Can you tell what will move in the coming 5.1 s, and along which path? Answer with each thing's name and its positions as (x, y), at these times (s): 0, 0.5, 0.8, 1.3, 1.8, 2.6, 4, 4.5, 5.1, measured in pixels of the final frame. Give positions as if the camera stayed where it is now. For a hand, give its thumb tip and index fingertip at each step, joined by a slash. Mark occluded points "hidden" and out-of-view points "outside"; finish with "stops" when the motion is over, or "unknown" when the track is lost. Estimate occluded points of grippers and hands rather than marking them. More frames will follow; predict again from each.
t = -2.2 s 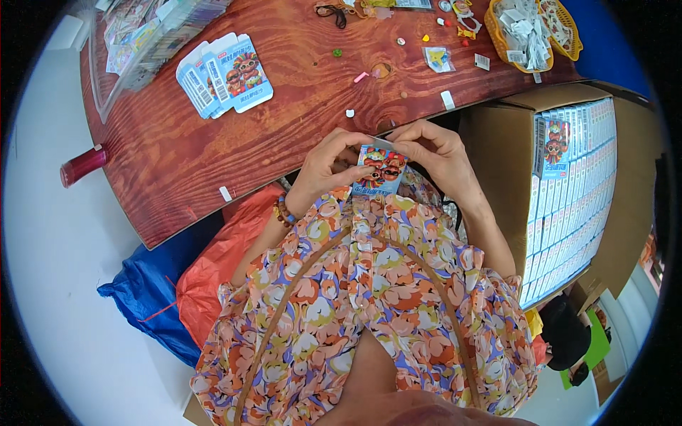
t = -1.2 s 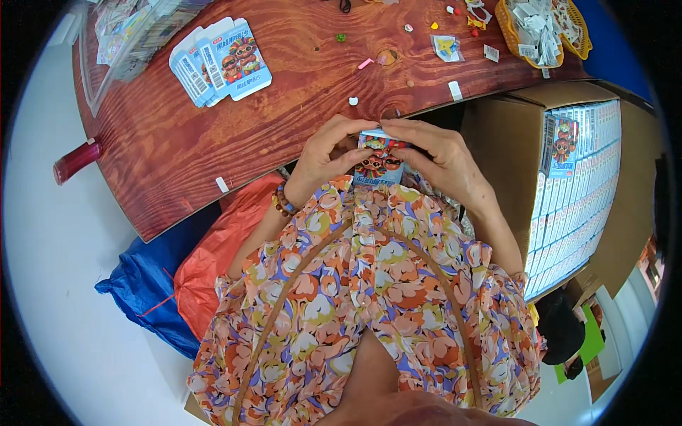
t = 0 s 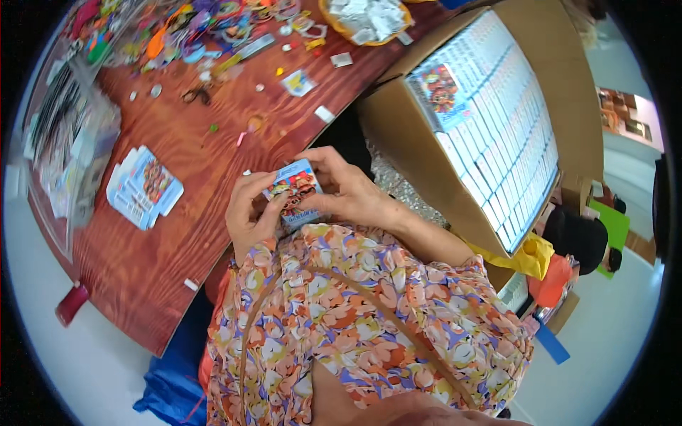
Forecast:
small blue cartoon box: (296, 194) (477, 75) (473, 76) stops
small blue cartoon box: (156, 183) (156, 183) (156, 183) (160, 174) (146, 187) (189, 155) (262, 194) (266, 196) (281, 203)
left hand: (289, 197)/(279, 170) (265, 179)/(248, 145) (176, 194)/(164, 182) (165, 177)/(128, 187) (130, 202)/(122, 210) (213, 164)/(168, 151) (255, 198)/(222, 166) (264, 200)/(225, 166) (277, 209)/(255, 177)
right hand: (312, 200)/(301, 165) (484, 61)/(481, 50) (487, 75)/(488, 62) (372, 68)/(361, 44) (204, 143)/(190, 133) (210, 111)/(204, 99) (253, 154)/(244, 155) (266, 167)/(245, 158) (286, 179)/(270, 167)

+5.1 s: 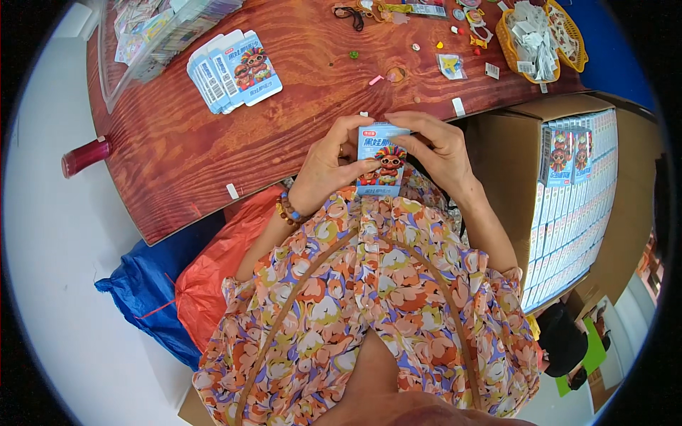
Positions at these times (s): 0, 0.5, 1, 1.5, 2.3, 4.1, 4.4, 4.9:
small blue cartoon box: (382, 160) (392, 123) (342, 88) (321, 77) (341, 63) (301, 57) (326, 59) (359, 62)
left hand: (376, 164)/(370, 122) (366, 125)/(360, 85) (364, 115)/(323, 66) (344, 100)/(301, 64) (353, 88)/(318, 43) (329, 84)/(282, 42) (342, 84)/(303, 40) (374, 90)/(336, 39)
right hand: (401, 142)/(393, 121) (414, 102)/(407, 89) (382, 56)/(374, 56) outside (360, 49)/(353, 35) (321, 60)/(306, 30) (494, 23)/(491, 15) (531, 34)/(538, 29)

